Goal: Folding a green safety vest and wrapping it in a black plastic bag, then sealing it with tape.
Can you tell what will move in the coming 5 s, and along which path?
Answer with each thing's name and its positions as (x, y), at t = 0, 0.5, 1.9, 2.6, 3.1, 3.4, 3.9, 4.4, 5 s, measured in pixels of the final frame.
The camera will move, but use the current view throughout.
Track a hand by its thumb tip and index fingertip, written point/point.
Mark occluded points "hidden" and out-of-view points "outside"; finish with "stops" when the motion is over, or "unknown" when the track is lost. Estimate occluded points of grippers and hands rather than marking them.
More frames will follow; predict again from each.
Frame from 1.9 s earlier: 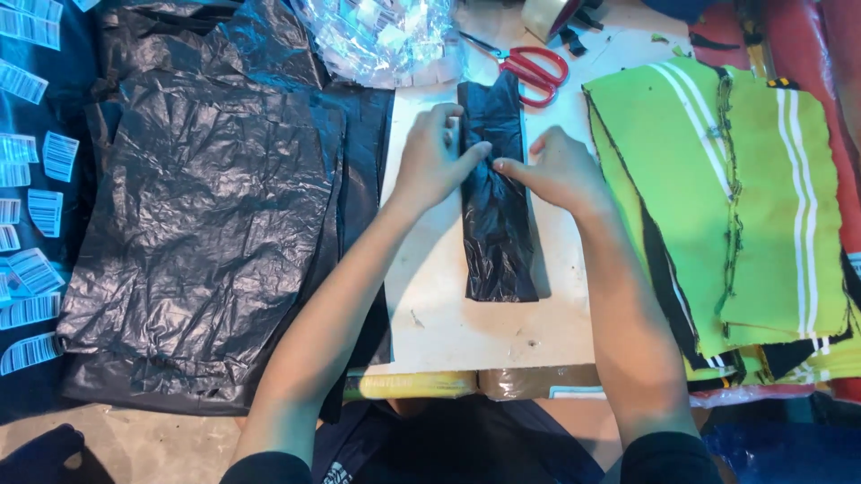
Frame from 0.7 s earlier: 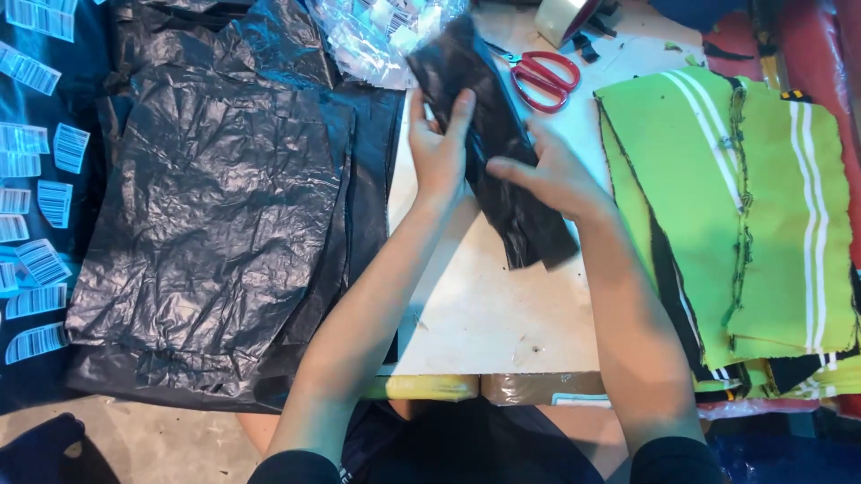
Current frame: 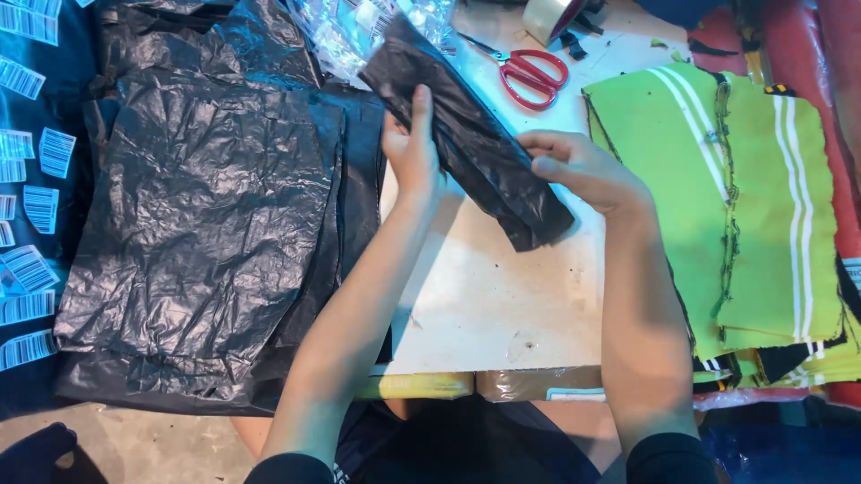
black plastic-wrapped bundle: (465, 140) (494, 172) (503, 197) (490, 199) (486, 191) (484, 197) (483, 170) (486, 168) (487, 175)
roll of clear tape: (553, 15) (553, 15) (553, 15) (553, 15) (553, 15) (553, 15) (553, 15) (553, 15) outside
left hand: (419, 93)/(411, 83) (408, 84)/(412, 76) (474, 128)/(488, 118) (483, 117)/(498, 89) (477, 143)/(496, 110) (472, 141)/(491, 111) (456, 129)/(470, 102) (464, 126)/(476, 115) (493, 161)/(479, 130)
right hand: (532, 163)/(502, 147) (504, 198)/(504, 194) (480, 134)/(490, 103) (490, 147)/(508, 115) (474, 200)/(484, 158) (486, 235)/(490, 185) (462, 209)/(477, 135) (468, 205)/(515, 120) (553, 12)/outside

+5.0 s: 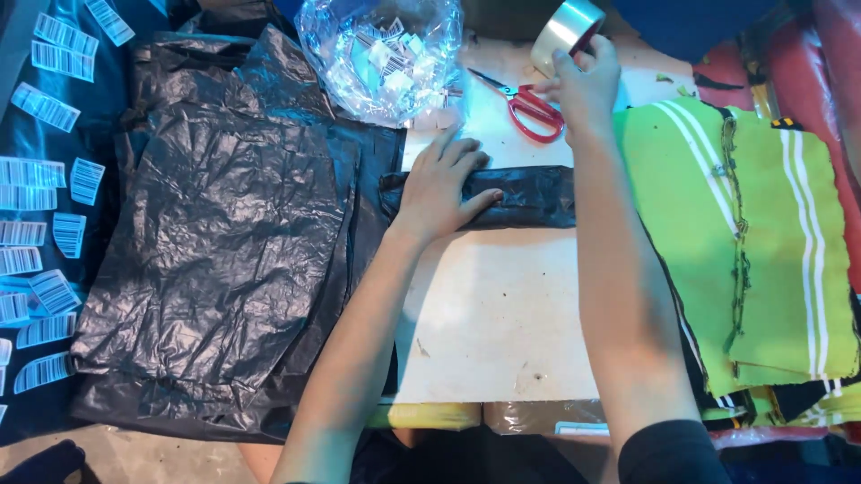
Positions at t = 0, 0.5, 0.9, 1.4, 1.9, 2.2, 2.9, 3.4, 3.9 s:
roll of clear tape: (568, 38) (566, 45) (520, 107) (531, 105) (521, 115) (514, 119) (499, 130) (504, 132) (510, 132)
left hand: (501, 189)/(488, 159) (501, 192)/(491, 161) (495, 175)/(490, 165) (502, 138)/(483, 101) (491, 146)/(472, 98) (494, 152)/(471, 97) (490, 159)/(464, 94) (500, 164)/(470, 90) (489, 133)/(492, 122)
right hand: (559, 50)/(576, 38) (540, 85)/(546, 94) (512, 145)/(503, 144) (520, 145)/(523, 134) (507, 152)/(508, 126) (495, 158)/(502, 130) (502, 160)/(502, 139) (516, 157)/(507, 137) (511, 157)/(509, 146)

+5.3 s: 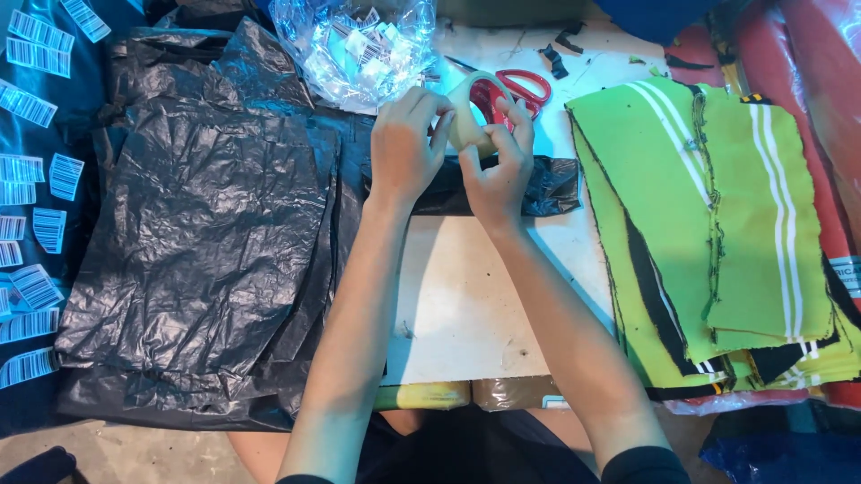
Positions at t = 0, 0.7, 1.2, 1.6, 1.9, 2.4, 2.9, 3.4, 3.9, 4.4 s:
roll of clear tape: (480, 113) (474, 115) (461, 113) (465, 110) (471, 106) (481, 103) (478, 107) (473, 109) (476, 111) (471, 100)
left hand: (451, 112)/(449, 109) (444, 123)/(440, 121) (433, 121)/(431, 122) (439, 120)/(434, 122) (437, 123)/(434, 130) (464, 134)/(453, 130) (456, 120)/(450, 117) (450, 116)/(443, 120) (451, 116)/(449, 133) (428, 103)/(434, 107)
right hand: (470, 141)/(477, 132) (466, 141)/(474, 125) (465, 139)/(467, 121) (457, 137)/(469, 127) (459, 135)/(469, 130) (472, 128)/(482, 117) (464, 129)/(483, 114) (465, 128)/(482, 110) (464, 126)/(485, 104) (536, 62)/(523, 57)

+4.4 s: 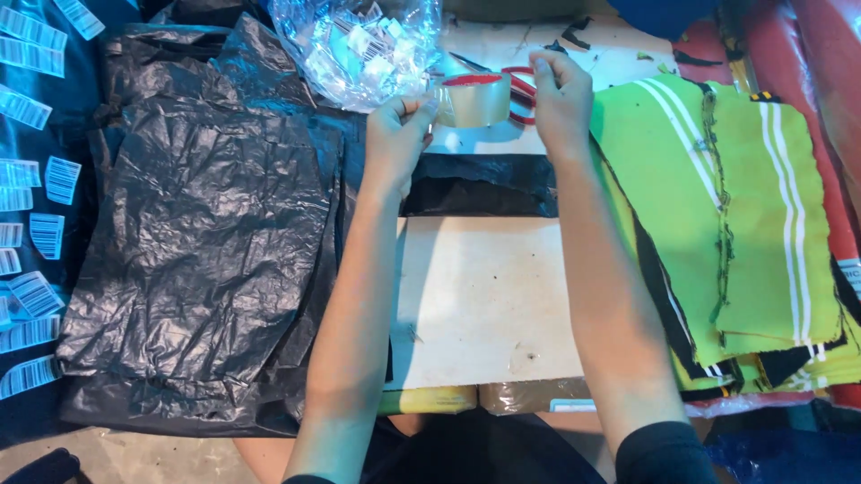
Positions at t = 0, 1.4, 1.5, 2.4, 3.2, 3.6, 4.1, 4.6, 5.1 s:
roll of clear tape: (475, 100) (465, 41) (452, 42) (471, 46) (472, 49) (467, 48) (469, 49) (469, 46) (473, 55)
red-handled scissors: (517, 87) (562, 134) (557, 149) (481, 143) (481, 145) (482, 146) (480, 144) (480, 143) (570, 131)
left hand: (431, 103)/(437, 107) (431, 76)/(408, 106) (419, 76)/(420, 85) (441, 79)/(417, 105) (443, 79)/(439, 88) (441, 77)/(434, 86) (442, 79)/(424, 101) (443, 78)/(414, 104) (443, 82)/(409, 99)
right hand: (541, 60)/(527, 55) (553, 171)/(534, 111) (550, 179)/(529, 138) (458, 151)/(460, 134) (459, 148)/(457, 141) (456, 147)/(460, 151) (453, 149)/(453, 144) (453, 158)/(456, 145) (561, 138)/(568, 109)

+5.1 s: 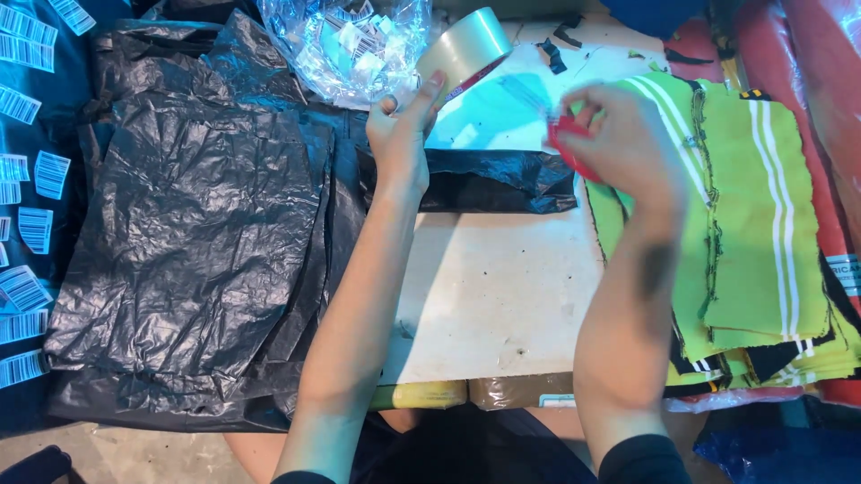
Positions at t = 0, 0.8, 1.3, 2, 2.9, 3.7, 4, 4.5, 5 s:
roll of clear tape: (464, 54) (514, 61) (542, 21) (612, 46) stops
red-handled scissors: (560, 130) (517, 112) stops
small piece of clear tape: hidden (444, 84) (476, 86) (566, 65) (476, 84) (476, 86) (493, 52) (484, 79) (489, 77)
left hand: (435, 81)/(402, 98) (460, 86)/(424, 84) (452, 86)/(468, 98) (457, 173)/(467, 139) (444, 139)/(451, 147) (431, 161)/(449, 158) (430, 152)/(454, 166) (424, 168)/(449, 173) (405, 167)/(392, 167)
right hand: (554, 138)/(561, 109) (546, 62)/(533, 102) (499, 92)/(494, 75) (568, 71)/(570, 64) (465, 192)/(472, 91) (476, 176)/(468, 96) (482, 133)/(490, 50) (472, 170)/(487, 82) (474, 173)/(491, 82)

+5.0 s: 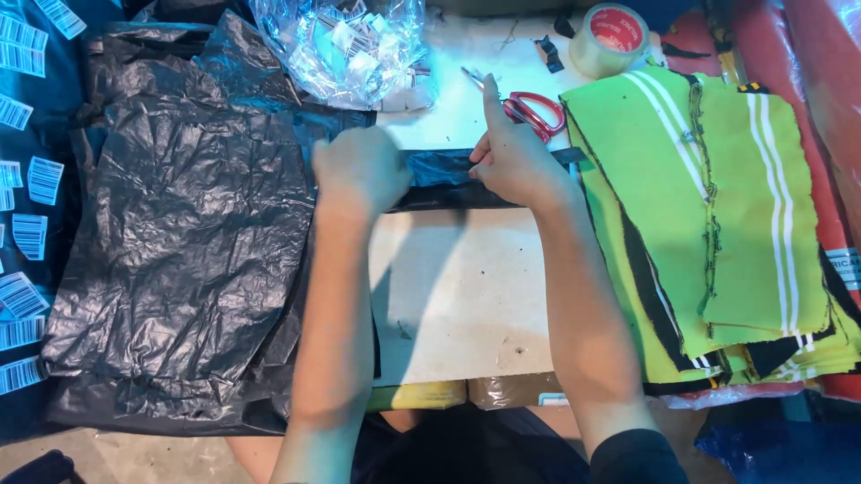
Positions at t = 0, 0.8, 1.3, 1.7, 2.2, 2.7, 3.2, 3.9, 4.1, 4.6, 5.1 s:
small piece of clear tape: (486, 75) (520, 53) (522, 77) (519, 83) (514, 86) (517, 86) (519, 88) (496, 102) (474, 154) (466, 175) (472, 176)
left hand: (402, 167)/(390, 168) (461, 147)/(452, 133) (465, 147)/(454, 134) (444, 158)/(444, 126) (448, 174)/(455, 133) (457, 195)/(453, 173) (436, 179)/(450, 174) (435, 178)/(451, 178) (433, 180)/(444, 179) stops
right hand: (472, 172)/(488, 81) (472, 90)/(526, 47) (490, 125)/(528, 79) (474, 136)/(519, 83) (466, 143)/(515, 88) (467, 142)/(519, 86) (475, 139)/(524, 89) (512, 97)/(496, 97) (475, 146)/(465, 147) (476, 175)/(463, 176) (483, 177)/(465, 176)

